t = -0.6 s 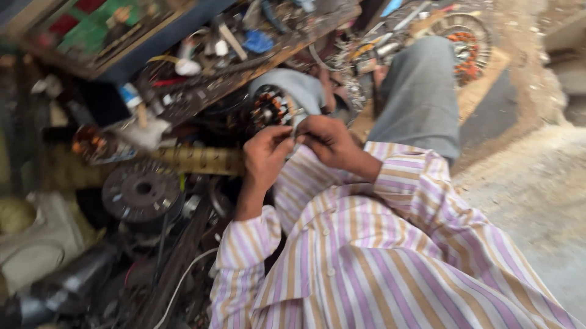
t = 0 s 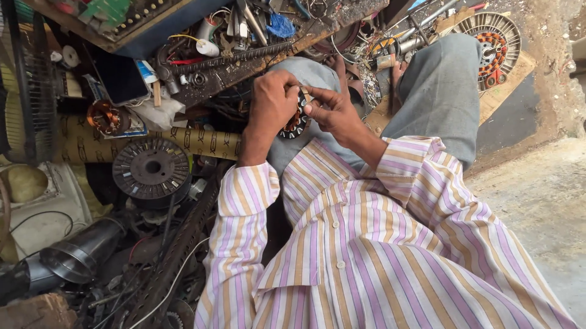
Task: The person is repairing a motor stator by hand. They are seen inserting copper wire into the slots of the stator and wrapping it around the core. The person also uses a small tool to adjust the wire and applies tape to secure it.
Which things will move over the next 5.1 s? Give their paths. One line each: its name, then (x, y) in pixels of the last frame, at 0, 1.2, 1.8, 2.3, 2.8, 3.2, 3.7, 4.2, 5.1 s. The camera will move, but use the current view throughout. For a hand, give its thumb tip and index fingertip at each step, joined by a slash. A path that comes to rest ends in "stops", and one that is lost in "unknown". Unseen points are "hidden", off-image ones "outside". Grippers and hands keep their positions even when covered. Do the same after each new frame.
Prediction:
small motor stator with copper windings: (289, 113) (292, 112) (285, 97) (285, 97) (285, 97) (285, 97) (285, 101) (287, 102) (294, 103)
small pale insulation strip: hidden hidden hidden (313, 115) (309, 119) (299, 122) hidden hidden hidden
left hand: (295, 88)/(294, 84) (296, 142)/(298, 79) (328, 127)/(329, 121) (308, 123)/(307, 121) (305, 129)/(305, 124) (297, 126)/(294, 123) (285, 89)/(286, 84) (294, 98)/(296, 90) (298, 92)/(298, 88)
right hand: (306, 107)/(303, 88) (329, 108)/(314, 102) (355, 98)/(316, 99) (319, 125)/(321, 120) (315, 125)/(314, 122) (305, 131)/(305, 125) (292, 104)/(300, 84) (291, 106)/(295, 92) (301, 112)/(305, 94)

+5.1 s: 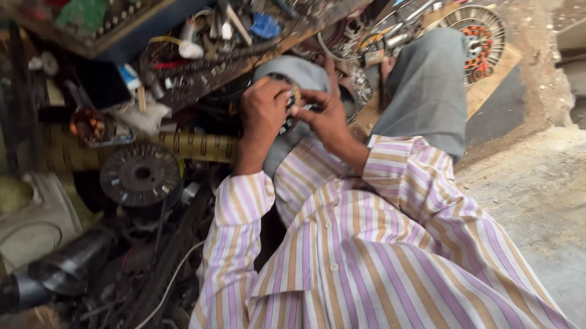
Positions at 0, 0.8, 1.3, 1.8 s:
left hand: (286, 92)/(286, 88) (288, 99)/(295, 83) (311, 137)/(310, 122) (316, 141)/(311, 138)
right hand: (290, 112)/(293, 94) (300, 106)/(299, 86) (343, 96)/(308, 95) (324, 118)/(301, 102)

